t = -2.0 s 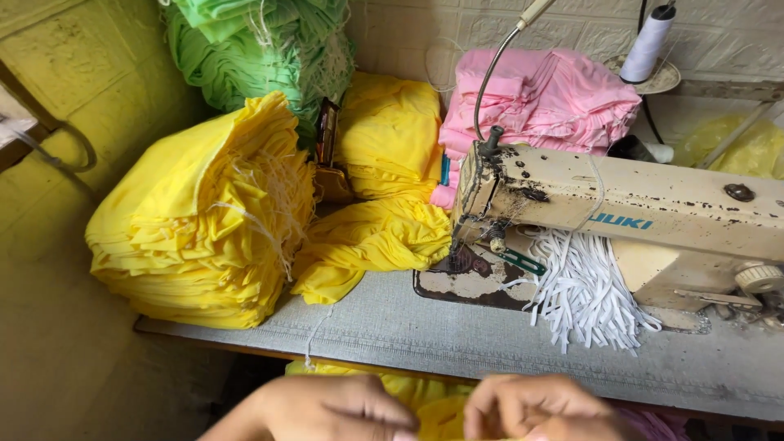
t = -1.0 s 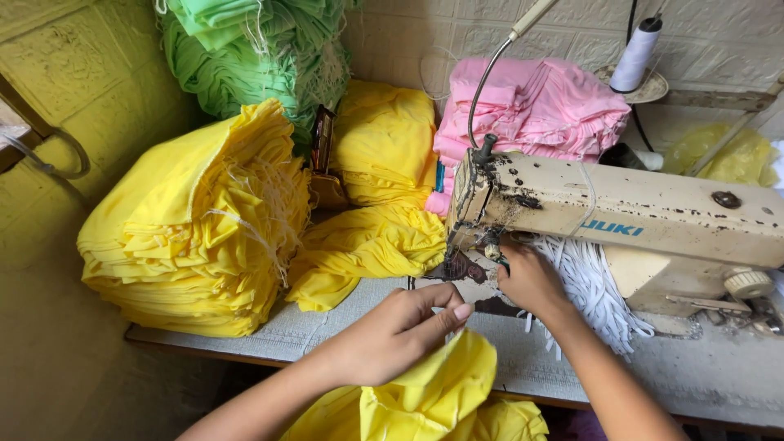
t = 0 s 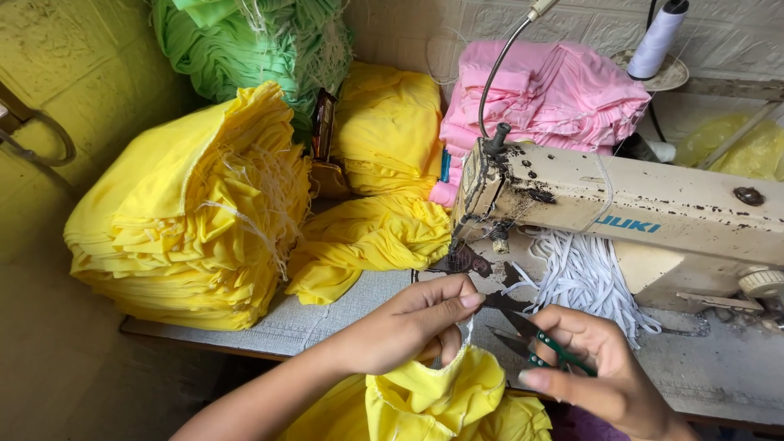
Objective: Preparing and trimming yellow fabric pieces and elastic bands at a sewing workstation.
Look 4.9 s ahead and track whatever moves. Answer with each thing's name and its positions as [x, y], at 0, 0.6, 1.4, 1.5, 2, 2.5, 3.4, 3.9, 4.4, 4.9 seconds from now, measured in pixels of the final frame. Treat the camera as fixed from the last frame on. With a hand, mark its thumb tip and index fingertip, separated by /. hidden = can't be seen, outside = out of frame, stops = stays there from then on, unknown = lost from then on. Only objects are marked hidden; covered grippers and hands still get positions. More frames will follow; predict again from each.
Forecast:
yellow fabric garment: [435, 394] [434, 400] [425, 401] [425, 399] [432, 385] [445, 369] [448, 327] [450, 317] [463, 312] [463, 312]
green thread snips: [543, 342] [497, 364] [518, 355] [522, 338] [536, 281] stops
white elastic band: hidden hidden hidden hidden hidden hidden hidden hidden [498, 332] [481, 303]
left hand: [476, 300]/[459, 323] [487, 317]/[468, 328] [489, 313]/[471, 329] [482, 302]/[464, 323] [463, 287]/[442, 306] [437, 307]/[436, 326] [434, 259]/[442, 253] [433, 236]/[423, 243] [492, 326]/[492, 332] [376, 262]/[375, 279]
right hand: [526, 376]/[524, 353] [504, 365]/[483, 387] [526, 354]/[518, 379] [532, 329]/[528, 357] [462, 379]/[460, 350] [496, 320]/[488, 303] [498, 274]/[480, 266] [576, 263]/[579, 261] [504, 347]/[496, 343] [597, 359]/[584, 343]

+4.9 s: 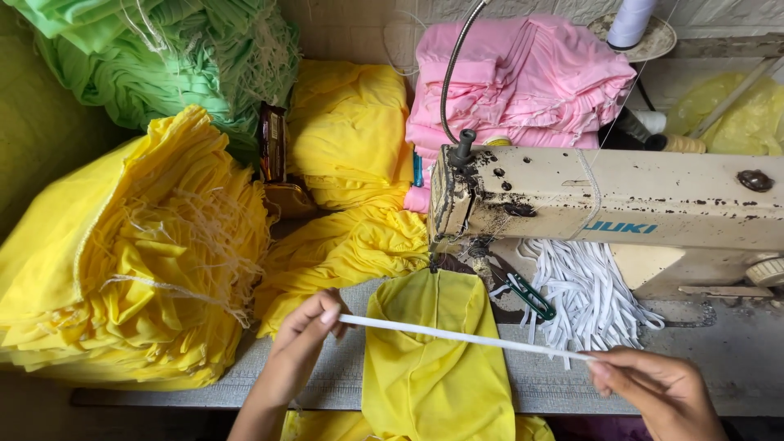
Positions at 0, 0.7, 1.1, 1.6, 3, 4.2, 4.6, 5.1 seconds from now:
yellow fabric garment: [436, 361] [436, 361] [436, 361] [436, 361] [436, 361] [433, 390] [441, 385] [438, 357]
white elastic band: [466, 338] [515, 360] [485, 375] [510, 363] [447, 334] [455, 345] [446, 344] [434, 322]
left hand: [337, 314]/[339, 332] [382, 298]/[392, 304] [472, 358]/[477, 363] [476, 359]/[482, 366] [428, 283]/[430, 280] [437, 305]/[445, 292] [439, 302]/[437, 297] [424, 281]/[424, 279]
right hand: [600, 383]/[585, 364] [706, 417]/[696, 405] [497, 379]/[492, 371] [489, 369]/[487, 364] [443, 288]/[442, 282] [458, 303]/[454, 299] [458, 302]/[452, 303] [467, 309]/[444, 282]

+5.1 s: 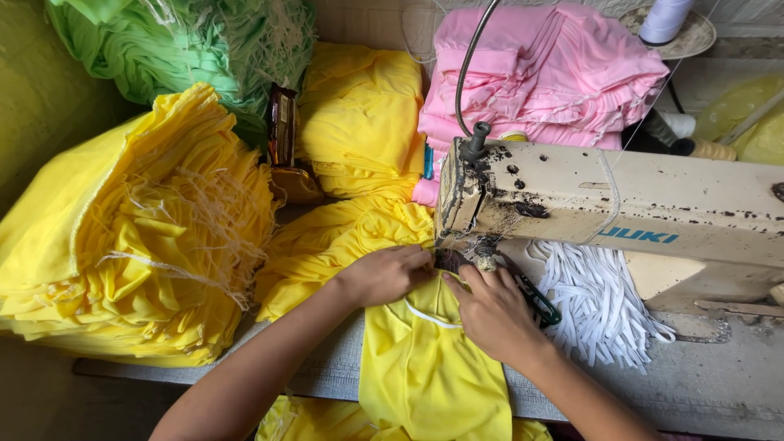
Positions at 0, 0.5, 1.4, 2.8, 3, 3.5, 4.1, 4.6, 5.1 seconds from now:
yellow fabric garment: [431, 361] [430, 357] [433, 364] [441, 368] [440, 366] [438, 360] [421, 335] [421, 343] [422, 347]
white elastic band: [434, 318] [429, 308] [465, 279] [465, 284] [465, 280] [464, 275] [419, 280] [417, 280] [408, 295]
left hand: [427, 276]/[427, 274] [427, 270]/[419, 270] [470, 305]/[440, 259] [487, 337]/[445, 269] [486, 328]/[446, 263] [479, 326]/[449, 257] [393, 298]/[440, 270] [392, 296]/[437, 272] [420, 255]/[420, 235]
right hand: [468, 307]/[447, 278] [464, 305]/[446, 273] [509, 290]/[506, 276] [678, 357]/[709, 309] [668, 359]/[715, 309] [665, 355]/[715, 308] [667, 354]/[715, 305] [657, 333]/[664, 308] [518, 292]/[502, 261]

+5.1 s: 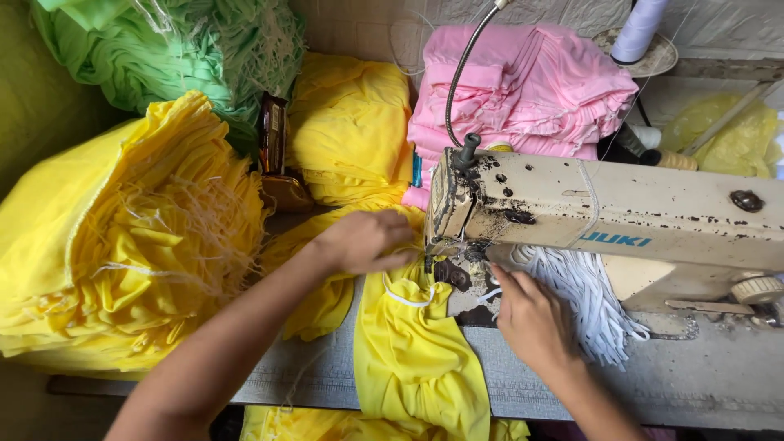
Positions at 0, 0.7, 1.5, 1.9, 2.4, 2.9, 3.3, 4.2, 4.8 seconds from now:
yellow fabric garment: [416, 355] [416, 351] [419, 356] [366, 355] [336, 358] [366, 349] [354, 355] [347, 332] [351, 309]
left hand: [414, 263]/[412, 243] [417, 228]/[421, 209] [445, 418]/[411, 371] [324, 357]/[337, 349] [417, 348]/[386, 349] outside/[435, 408] outside/[409, 401] [404, 438]/[408, 409] [389, 402]/[428, 361]
right hand: [507, 297]/[491, 268] [472, 323]/[447, 267] [416, 322]/[424, 288] [426, 370]/[428, 361] outside/[393, 430] [483, 424]/[485, 421] outside outside/[437, 430] [446, 419]/[430, 393]

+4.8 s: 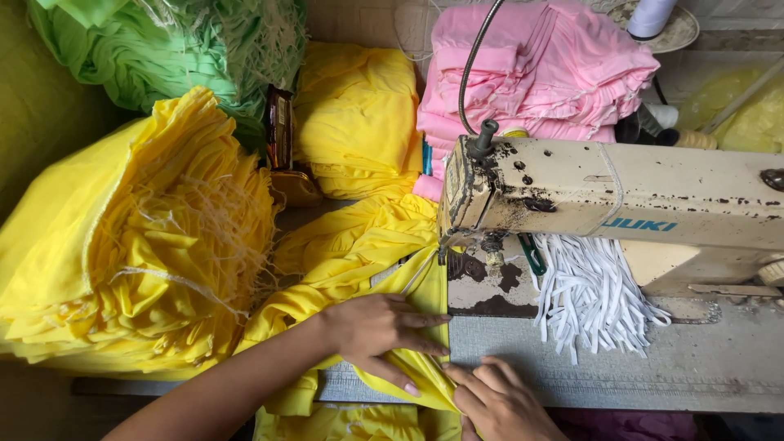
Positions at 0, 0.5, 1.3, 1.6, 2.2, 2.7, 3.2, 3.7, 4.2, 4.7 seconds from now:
yellow fabric garment: [368, 306] [344, 283] [357, 301] [373, 339] [366, 358] [366, 355] [369, 320] [349, 299] [333, 287] [343, 305]
left hand: [411, 398]/[447, 356] [422, 331]/[442, 292] [455, 395]/[434, 360] outside/[452, 419] outside/[439, 424] outside outside/[448, 384] [416, 365]/[443, 316] [438, 316]/[431, 270] [454, 339]/[415, 341]
right hand: [466, 412]/[449, 387] [455, 351]/[452, 339] [437, 422]/[413, 382] [470, 438]/[482, 434] outside outside/[454, 436] [464, 424]/[465, 426] [455, 373]/[452, 364] [452, 310]/[445, 298] [443, 393]/[440, 384]

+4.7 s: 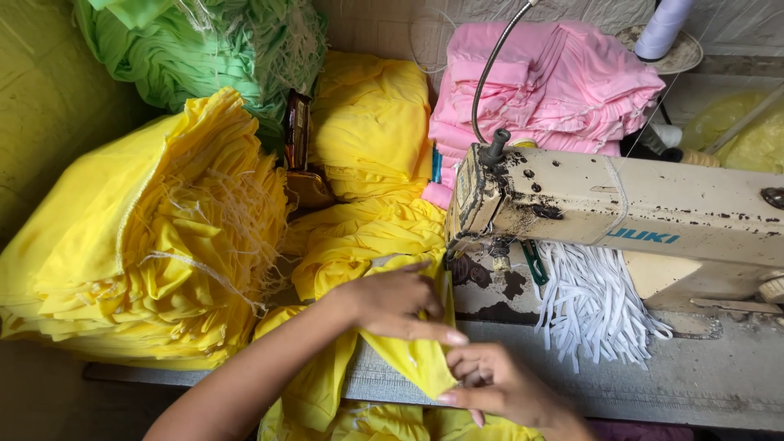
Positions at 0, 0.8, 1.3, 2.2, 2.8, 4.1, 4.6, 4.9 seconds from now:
yellow fabric garment: [349, 300] [342, 332] [367, 333] [371, 289] [353, 285] [355, 272] stops
left hand: [458, 335]/[418, 339] outside/[437, 371] [407, 439]/[435, 370] [399, 403]/[450, 352] [415, 362]/[436, 314] [428, 362]/[452, 312] [437, 317]/[436, 274] [434, 338]/[427, 298]
right hand: [444, 392]/[441, 384] [442, 416]/[443, 411] outside [443, 427]/[444, 419] [437, 378]/[436, 368] [455, 353]/[449, 343] [454, 304]/[441, 288] [423, 315]/[430, 272]

